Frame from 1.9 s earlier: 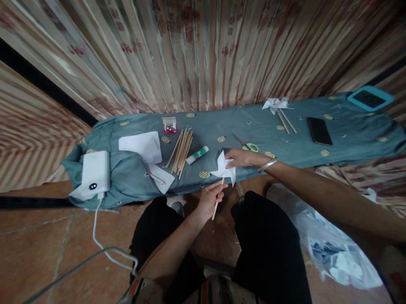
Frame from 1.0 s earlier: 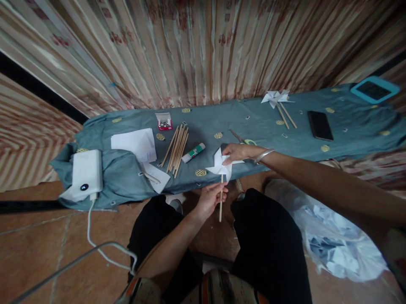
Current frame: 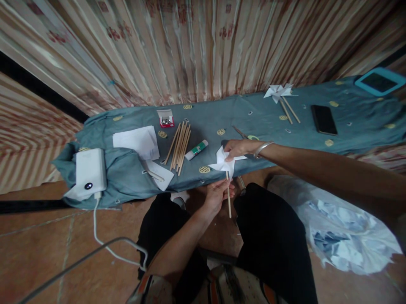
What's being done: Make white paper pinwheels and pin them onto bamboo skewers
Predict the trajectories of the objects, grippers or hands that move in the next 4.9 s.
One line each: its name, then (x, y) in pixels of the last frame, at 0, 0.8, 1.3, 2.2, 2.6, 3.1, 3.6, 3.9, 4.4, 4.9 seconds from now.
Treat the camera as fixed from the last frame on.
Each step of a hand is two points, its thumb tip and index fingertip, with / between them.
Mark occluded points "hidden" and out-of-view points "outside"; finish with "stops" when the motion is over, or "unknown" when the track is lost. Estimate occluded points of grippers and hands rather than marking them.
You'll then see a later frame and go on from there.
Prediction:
white paper pinwheel: (226, 161) (226, 160) (231, 148) (230, 130) (229, 131) (229, 131) (226, 130) (218, 125) (221, 126) (225, 128)
bamboo skewer: (228, 195) (227, 194) (231, 184) (230, 165) (228, 165) (228, 165) (226, 163) (222, 159) (221, 160) (224, 162)
small metal thumbtack: hidden (226, 159) (231, 148) (230, 130) (229, 131) (229, 131) (226, 130) (218, 125) (221, 126) (225, 128)
left hand: (233, 179)/(233, 182) (233, 176)/(232, 179) (237, 167)/(235, 170) (236, 150)/(234, 153) (235, 151)/(233, 154) (234, 151)/(233, 154) (231, 149)/(231, 152) (224, 147)/(223, 149) (225, 148)/(224, 149) (228, 153)/(225, 152)
right hand: (224, 166)/(229, 162) (225, 160)/(231, 159) (237, 133)/(231, 141) (240, 136)/(235, 144) (253, 131)/(247, 141) (234, 146)/(233, 151) (234, 145)/(232, 152) (224, 155)/(225, 160) (218, 162)/(221, 165) (239, 139)/(233, 145)

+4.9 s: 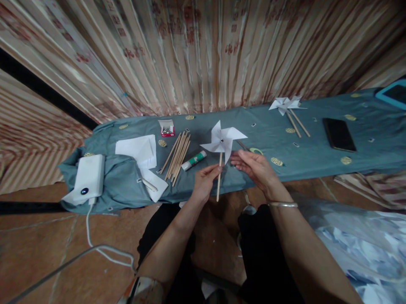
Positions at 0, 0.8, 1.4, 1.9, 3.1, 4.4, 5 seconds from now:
white paper pinwheel: (222, 140) (230, 144) (229, 144) (224, 145) (224, 151) (219, 153) (220, 154)
small metal thumbtack: (222, 140) (230, 144) (229, 144) (224, 145) (224, 151) (219, 153) (219, 154)
left hand: (225, 167)/(222, 165) (229, 172)/(226, 169) (230, 171)/(227, 169) (224, 171)/(221, 169) (225, 162)/(223, 160) (219, 154)/(220, 163) (219, 154)/(220, 164)
right hand: (235, 153)/(231, 158) (236, 150)/(235, 154) (233, 153)/(235, 157) (245, 147)/(243, 155) (230, 143)/(230, 154) (228, 146)/(232, 161) (228, 148)/(229, 160)

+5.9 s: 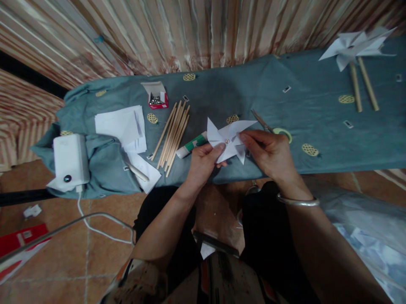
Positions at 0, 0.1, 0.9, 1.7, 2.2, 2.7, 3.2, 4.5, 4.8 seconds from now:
white paper pinwheel: (228, 140) (228, 140) (228, 141) (231, 139) (236, 132) (243, 129) (256, 123) (226, 128) (223, 126)
bamboo skewer: hidden hidden hidden hidden (217, 162) (212, 180) (222, 160) (212, 170) (212, 170)
small metal thumbtack: (227, 140) (228, 140) (228, 142) hidden hidden hidden hidden (227, 128) hidden
left hand: (227, 142)/(227, 155) (227, 142)/(227, 155) (227, 142)/(227, 155) (233, 142)/(231, 150) (229, 137)/(228, 147) (235, 141)/(233, 137) (232, 131)/(234, 121) (229, 128)/(226, 127) (226, 127)/(223, 127)
right hand: (241, 138)/(234, 141) (240, 139)/(234, 142) (239, 139)/(234, 140) (231, 143)/(231, 140) (237, 136)/(239, 135) (246, 131)/(244, 129) (257, 124)/(253, 122) (244, 121)/(255, 102) (245, 123)/(248, 110)

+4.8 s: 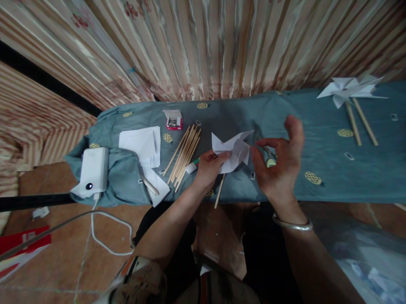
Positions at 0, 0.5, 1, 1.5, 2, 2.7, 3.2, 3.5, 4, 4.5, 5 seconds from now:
white paper pinwheel: (231, 151) (229, 150) (220, 143) (228, 149) (230, 152) (233, 156) (233, 156) (230, 154) (232, 152) (230, 155) (229, 156)
left hand: (234, 153)/(231, 152) (233, 150)/(230, 150) (223, 145)/(220, 142) (230, 150)/(227, 148) (234, 154)/(233, 153) (236, 158)/(235, 159) (237, 158)/(235, 160) (234, 154)/(232, 155) (236, 151)/(231, 154) (234, 155)/(232, 156) (234, 155)/(233, 157)
right hand: (251, 151)/(254, 141) (244, 155)/(243, 147) (264, 146)/(260, 144) (250, 155)/(248, 146) (240, 159)/(240, 159) (238, 159)/(239, 161) (237, 160)/(239, 161) (246, 155)/(246, 154) (249, 153)/(250, 150) (246, 161)/(237, 155) (245, 163)/(233, 155)

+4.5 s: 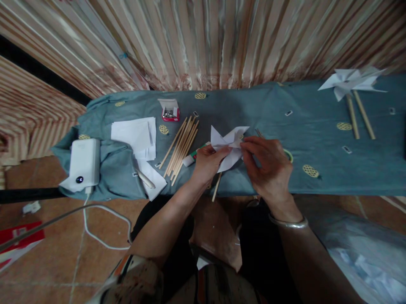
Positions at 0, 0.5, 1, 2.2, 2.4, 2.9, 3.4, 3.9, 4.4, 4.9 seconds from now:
white paper pinwheel: (229, 147) (228, 148) (227, 148) (219, 140) (219, 141) (222, 147) (225, 149) (233, 153) (231, 156) (232, 156)
left hand: (233, 147)/(231, 148) (233, 147)/(232, 150) (232, 148)/(232, 150) (220, 141)/(218, 141) (221, 142)/(218, 142) (224, 147)/(221, 151) (227, 149)/(224, 151) (233, 153)/(234, 153) (236, 157)/(235, 160) (237, 157)/(236, 159)
right hand: (245, 153)/(237, 146) (244, 155)/(232, 147) (243, 155)/(229, 149) (266, 161)/(261, 159) (263, 164)/(258, 162) (258, 157)/(251, 156) (255, 161)/(251, 163) (246, 160)/(244, 160) (241, 159)/(240, 159) (242, 159)/(240, 159)

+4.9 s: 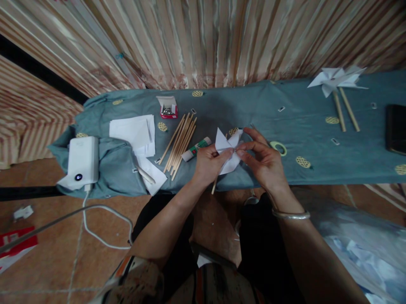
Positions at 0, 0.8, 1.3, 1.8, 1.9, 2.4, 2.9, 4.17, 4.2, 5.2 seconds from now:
right hand: (238, 151)/(237, 151) (239, 151)/(238, 151) (237, 152)/(237, 152) (236, 152)/(237, 153) (236, 151)/(237, 153) (236, 147)/(241, 138) (235, 148)/(237, 148) (231, 151)/(233, 150) (231, 152)/(233, 150) (230, 152)/(230, 152)

